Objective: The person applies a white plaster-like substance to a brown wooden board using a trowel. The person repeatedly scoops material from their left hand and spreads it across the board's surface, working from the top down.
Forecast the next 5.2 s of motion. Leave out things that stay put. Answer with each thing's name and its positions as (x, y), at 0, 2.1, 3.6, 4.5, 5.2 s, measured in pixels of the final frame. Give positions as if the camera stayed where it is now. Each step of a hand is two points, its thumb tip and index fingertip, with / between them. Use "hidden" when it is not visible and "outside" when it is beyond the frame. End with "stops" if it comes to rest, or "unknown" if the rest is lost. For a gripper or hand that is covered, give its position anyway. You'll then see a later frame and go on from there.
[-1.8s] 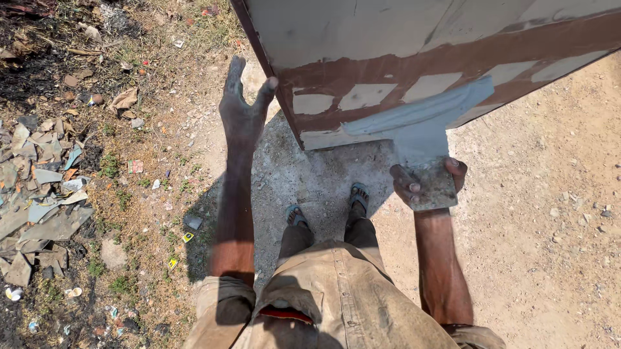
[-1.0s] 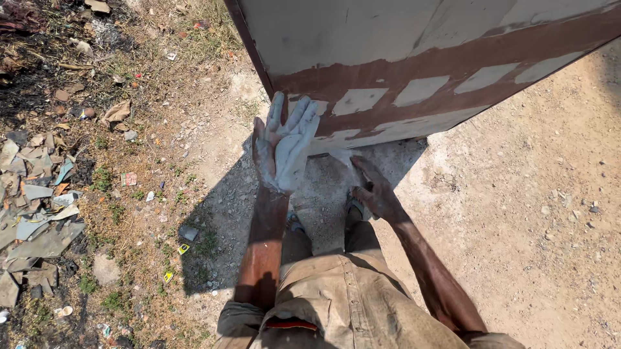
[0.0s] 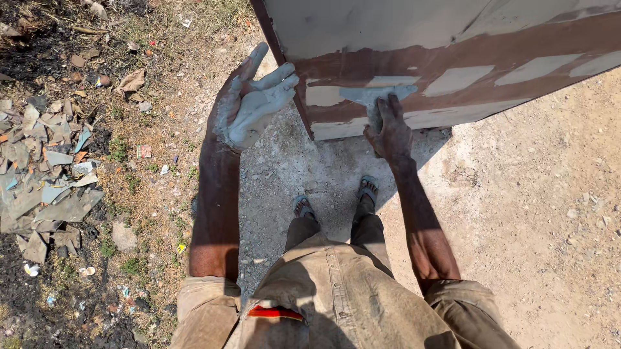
wide metal putty scraper (trowel): (376, 101) hidden (509, 158) outside (542, 80)
left hand: (236, 76)/(262, 50) (332, 172)/(348, 173) (418, 128)/(432, 121) (394, 197)/(389, 178) (452, 107)/(453, 92)

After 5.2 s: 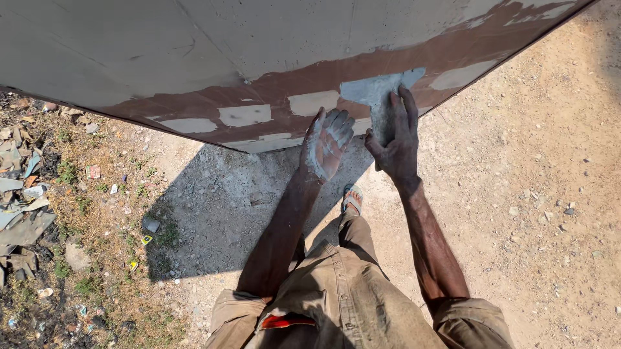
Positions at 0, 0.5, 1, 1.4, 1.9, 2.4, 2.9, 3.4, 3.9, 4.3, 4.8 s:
wide metal putty scraper (trowel): (382, 99) (325, 194) (346, 166) (299, 41) (293, 53) (318, 161) (262, 205) (297, 49) (294, 79) (293, 95) (311, 188)
left hand: (320, 125)/(332, 109) (234, 144)/(269, 119) (208, 153)/(250, 137) (215, 187)/(248, 176) (205, 209)/(233, 198) (226, 162)/(252, 150) (233, 167)/(265, 150) (194, 174)/(229, 157) (201, 210)/(229, 198) (200, 215)/(226, 204) (222, 169)/(261, 161)
right hand: (366, 133)/(390, 91) (324, 210)/(326, 178) (360, 174)/(344, 162) (286, 50)/outside (305, 97)/(298, 57) (329, 178)/(317, 153) (281, 241)/(268, 201) (294, 105)/(309, 58) unknown

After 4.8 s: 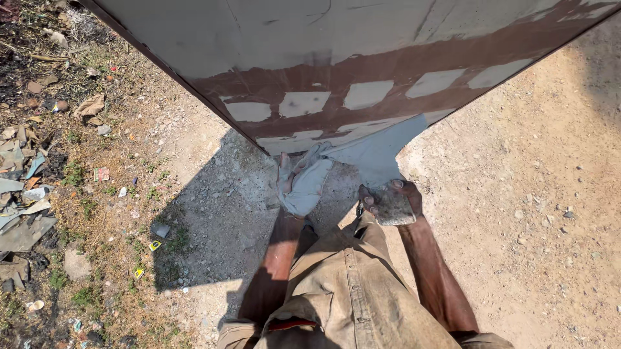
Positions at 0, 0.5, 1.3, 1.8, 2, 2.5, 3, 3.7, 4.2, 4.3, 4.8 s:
wide metal putty scraper (trowel): (379, 165) (395, 173) (579, 25) (553, 21) (500, 35) (461, 65) (376, 172) (484, 13) (485, 16) (457, 31) (411, 116)
left hand: (279, 155)/(318, 147) (324, 124)/(359, 117) (332, 182)/(335, 178) (339, 197)/(339, 183) (346, 209)/(349, 190) (346, 153)/(357, 147) (340, 142)/(366, 129) (292, 177)/(314, 168) (294, 189)/(315, 182) (294, 190)/(314, 185) (297, 171)/(310, 160)
right hand: (401, 186)/(385, 172) (389, 197)/(395, 164) (549, 32)/outside (529, 27)/outside (467, 56)/(524, 26) (436, 87)/(476, 57) (390, 200)/(392, 167) (457, 18)/outside (451, 28)/outside (437, 50)/(480, 3) (406, 137)/(413, 112)

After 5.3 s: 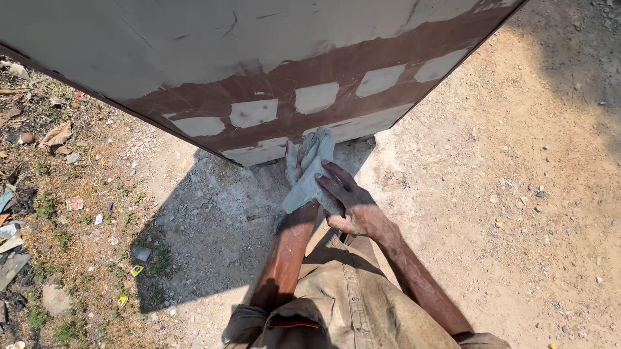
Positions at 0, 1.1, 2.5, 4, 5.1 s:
wide metal putty scraper (trowel): (316, 184) (434, 14) (370, 166) (457, 16) (417, 143)
left hand: (285, 155)/(310, 138) (288, 81)/(301, 72) (293, 115)/(329, 104) (279, 181)/(296, 182) (340, 129)/(350, 129)
right hand: (336, 214)/(333, 173) (413, 21)/outside (368, 189)/(370, 153) outside (447, 151)/(428, 144)

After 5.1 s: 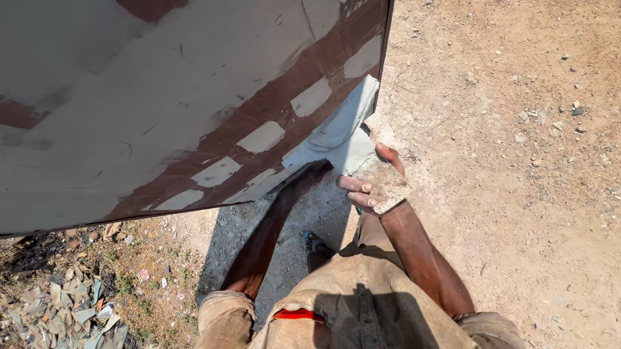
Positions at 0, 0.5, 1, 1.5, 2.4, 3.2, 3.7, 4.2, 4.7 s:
wide metal putty scraper (trowel): (351, 150) (383, 31) (325, 34) (312, 177) (337, 8) (368, 127) (302, 202) (327, 35) (327, 32)
left hand: (301, 149)/(314, 143) (283, 204)/(286, 193) (279, 195)/(281, 180) (269, 152)/(308, 131) (268, 211)/(286, 197) (275, 144)/(299, 123) (258, 179)/(277, 157) (248, 129)/(269, 121) (241, 124)/(257, 113)
right hand: (385, 146)/(361, 148) (389, 2)/outside (313, 36)/(346, 8) (324, 214)/(316, 173) (331, 27)/outside (383, 143)/(357, 133) (328, 231)/(306, 195) (335, 80)/(340, 29) (320, 57)/(324, 1)

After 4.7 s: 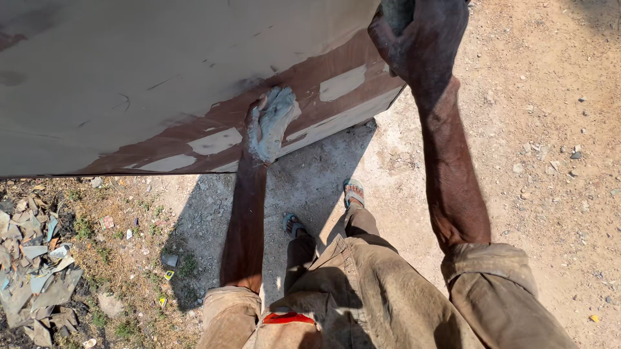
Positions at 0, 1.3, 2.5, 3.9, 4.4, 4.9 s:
wide metal putty scraper (trowel): (397, 14) (307, 180) hidden (347, 180) (324, 204) (298, 251)
left hand: (260, 93)/(279, 85) (271, 133)/(304, 117) (263, 88)/(282, 77) (247, 143)/(293, 121) (250, 162)/(302, 145) (204, 197)/(241, 184)
right hand: (375, 40)/outside (321, 216)/(321, 168) unknown

